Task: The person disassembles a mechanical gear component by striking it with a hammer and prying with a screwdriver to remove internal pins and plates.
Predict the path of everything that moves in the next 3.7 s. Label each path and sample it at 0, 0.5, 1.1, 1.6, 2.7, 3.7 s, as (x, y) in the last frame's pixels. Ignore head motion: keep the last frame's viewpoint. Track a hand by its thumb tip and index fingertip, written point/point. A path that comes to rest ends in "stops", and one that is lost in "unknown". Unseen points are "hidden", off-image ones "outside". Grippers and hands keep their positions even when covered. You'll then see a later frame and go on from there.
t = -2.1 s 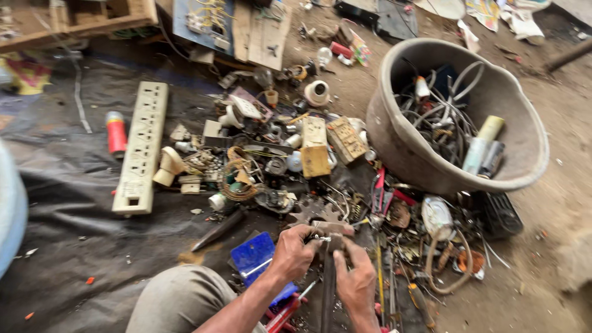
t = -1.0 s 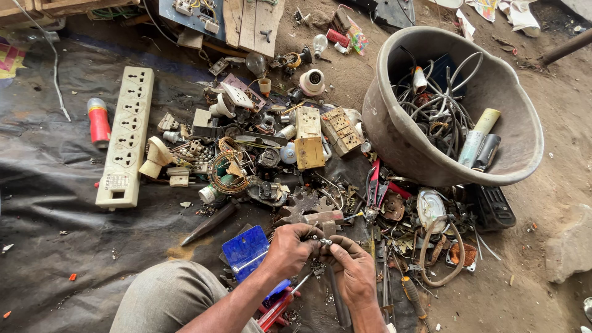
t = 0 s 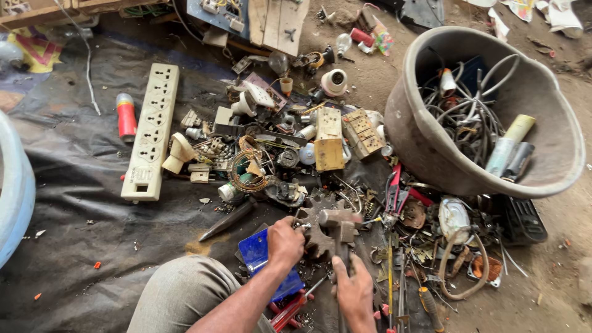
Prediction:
hammer: (342, 248) (340, 238) (376, 253) (386, 257) (348, 257) (325, 233)
metal pin with fitting: (303, 226) (302, 224) (302, 224) (302, 223) (331, 231) (336, 239)
left hand: (301, 227)/(302, 223) (301, 226)/(298, 222) (301, 228)/(299, 227) (301, 226)/(297, 225) (327, 233)/(330, 232) (332, 242)/(337, 239)
right hand: (337, 255)/(340, 253) (330, 262)/(346, 242) (349, 261)/(361, 247) (355, 258)/(365, 243) (344, 257)/(357, 243) (340, 243)/(334, 234)

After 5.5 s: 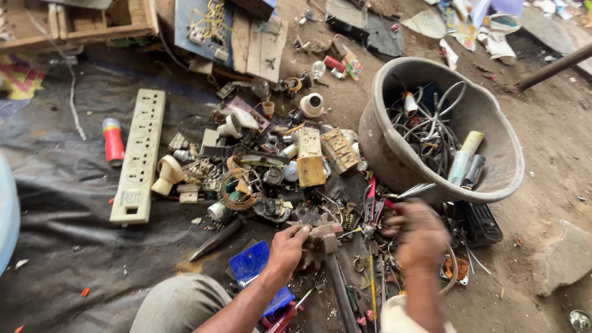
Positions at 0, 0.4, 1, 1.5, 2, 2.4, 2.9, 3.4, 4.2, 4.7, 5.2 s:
hammer: (333, 264) (336, 265) (331, 250) (345, 245) (343, 250) (373, 246) (399, 257) (380, 241) (326, 243) (318, 240) (318, 240)
thin metal pin: hidden (295, 235) (295, 236) (295, 236) (296, 237) (296, 233) (296, 236) (298, 235) (297, 238) (337, 251) (327, 273)
left hand: (306, 232)/(313, 237) (290, 251)/(289, 250) (287, 248)/(286, 250) (288, 247)/(286, 253) (287, 256)/(287, 259) (288, 254)/(287, 255) (288, 252)/(287, 258) (289, 254)/(288, 256) (288, 255)/(287, 256) (332, 259)/(331, 259) (324, 252)/(327, 251)
right hand: (403, 215)/(396, 213) (328, 271)/(343, 261) (323, 259)/(325, 262) (328, 257)/(336, 255) (333, 258)/(343, 262) (346, 261)/(354, 249) (363, 265)/(370, 252) (361, 264)/(361, 262) (328, 261)/(340, 259) (347, 261)/(344, 257) (332, 263)/(321, 260)

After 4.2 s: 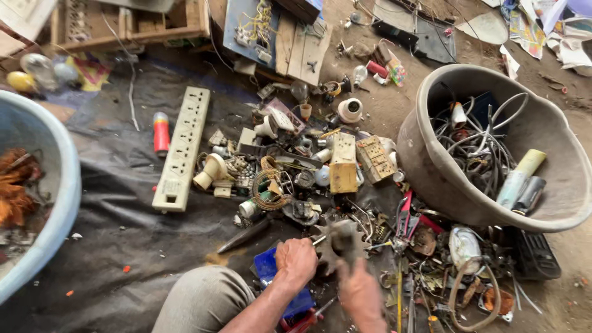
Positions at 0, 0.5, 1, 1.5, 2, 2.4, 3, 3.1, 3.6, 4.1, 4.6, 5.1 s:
thin metal pin: (318, 240) (358, 258) (345, 279) (341, 286) (340, 289) (339, 287) (340, 275) (338, 268) hidden hidden hidden hidden
left hand: (308, 256)/(307, 257) (352, 265)/(351, 265) (343, 257)/(347, 256) (339, 261)/(345, 262) (342, 260)/(343, 264) (334, 243)/(339, 262) (334, 241)/(341, 261) (326, 236)/(333, 251) (269, 193)/(264, 188) (283, 201)/(276, 194) (293, 205)/(287, 197) (298, 208)/(292, 201)
right hand: (347, 267)/(359, 266) (367, 270)/(363, 265) (351, 269)/(340, 265) (346, 272)/(336, 272) (344, 273)/(334, 272) (344, 272)/(333, 271) (341, 275)/(336, 269) (339, 274)/(337, 266) (325, 265)/(325, 254) stops

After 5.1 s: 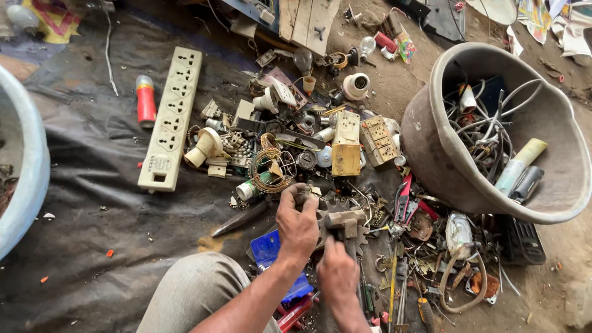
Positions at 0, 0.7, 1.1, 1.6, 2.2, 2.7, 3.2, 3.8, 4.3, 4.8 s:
thin metal pin: hidden hidden hidden (340, 273) (335, 273) (338, 256) (344, 255) (342, 258) (336, 252) (345, 242)
left hand: (310, 197)/(304, 188) (312, 198)/(306, 190) (312, 199)/(307, 192) (345, 257)/(346, 253) (340, 250)/(339, 253) (343, 242)/(341, 251) (345, 251)/(347, 250) (345, 257)/(346, 251) (335, 240)/(336, 236) (330, 227)/(334, 234)
right hand: (331, 257)/(330, 243) (327, 256)/(327, 241) (324, 265)/(326, 250) (352, 260)/(351, 254) (344, 258)/(342, 254) (342, 258)/(342, 254) (347, 258)/(347, 253) (348, 258)/(346, 252) (340, 262)/(339, 254) (362, 258)/(361, 252)

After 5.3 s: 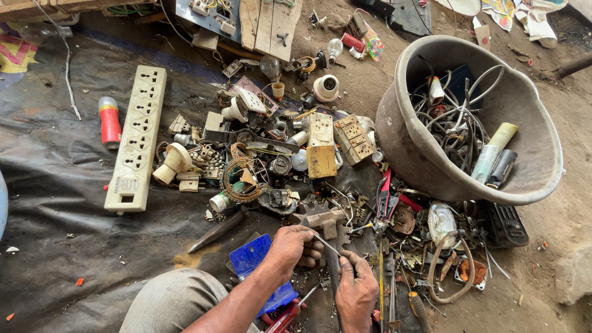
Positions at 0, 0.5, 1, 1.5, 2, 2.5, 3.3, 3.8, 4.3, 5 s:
blue plastic plate: (255, 265) (255, 265) (255, 265) (255, 265) (255, 265) (255, 265) (255, 265) (255, 265) (281, 306) outside
thin metal pin: (327, 244) (323, 246) (324, 250) (326, 256) (324, 258) (326, 256) (318, 257) (387, 264) hidden hidden
left hand: (309, 232)/(317, 237) (308, 230)/(317, 234) (304, 231)/(312, 228) (311, 247)/(319, 250) (313, 253)/(323, 257) (315, 252)/(321, 262) (316, 257)/(314, 259) (298, 219)/(294, 220) (286, 261)/(286, 256) (308, 237)/(303, 247)
right hand: (344, 259)/(344, 252) (337, 262)/(339, 254) (332, 263)/(341, 248) (331, 262)/(336, 254) (332, 260)/(336, 253) (333, 258)/(336, 252) (323, 260)/(325, 251) (402, 264)/(403, 264) (387, 301)/(385, 292) (311, 331)/(327, 310)

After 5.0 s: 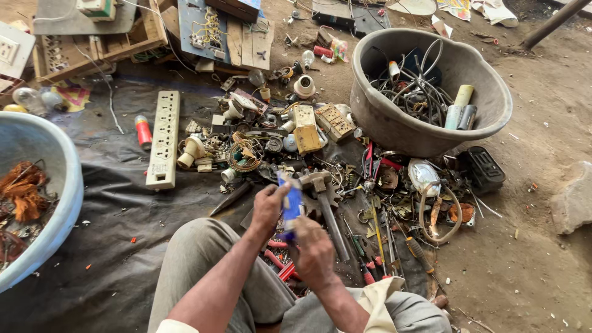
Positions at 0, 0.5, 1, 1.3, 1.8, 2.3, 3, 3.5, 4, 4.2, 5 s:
blue plastic plate: (290, 205) (292, 230) (319, 263) (325, 254) (251, 192) (220, 144) (237, 164) (232, 156) (243, 156) (250, 170) (271, 170)
red-handled screwdriver: (288, 271) (288, 271) (288, 271) (288, 271) (288, 271) (288, 271) (288, 271) (288, 271) (293, 260) (307, 256) (287, 220)
red-handled pliers: (273, 252) (273, 252) (273, 252) (273, 252) (268, 247) (261, 245) (266, 248) (258, 247) (269, 247) stops
left hand: (285, 186)/(286, 197) (275, 177)/(292, 196) (285, 207)/(297, 211) (298, 208)/(302, 213) (245, 169)/(253, 171) (225, 153)/(232, 148) (243, 159)/(248, 164) (240, 160)/(244, 157) (251, 164)/(257, 161) (260, 172)/(269, 169) (275, 178)/(281, 177)
right hand: (289, 236)/(296, 217) (303, 245)/(312, 220) (292, 257)/(318, 218) (287, 248)/(315, 213) (291, 251)/(294, 239) (272, 245)/(275, 230) (279, 247)/(279, 235) (262, 232)/(261, 222) (285, 258)/(300, 266) (299, 264)/(309, 265) (287, 226)/(281, 222)

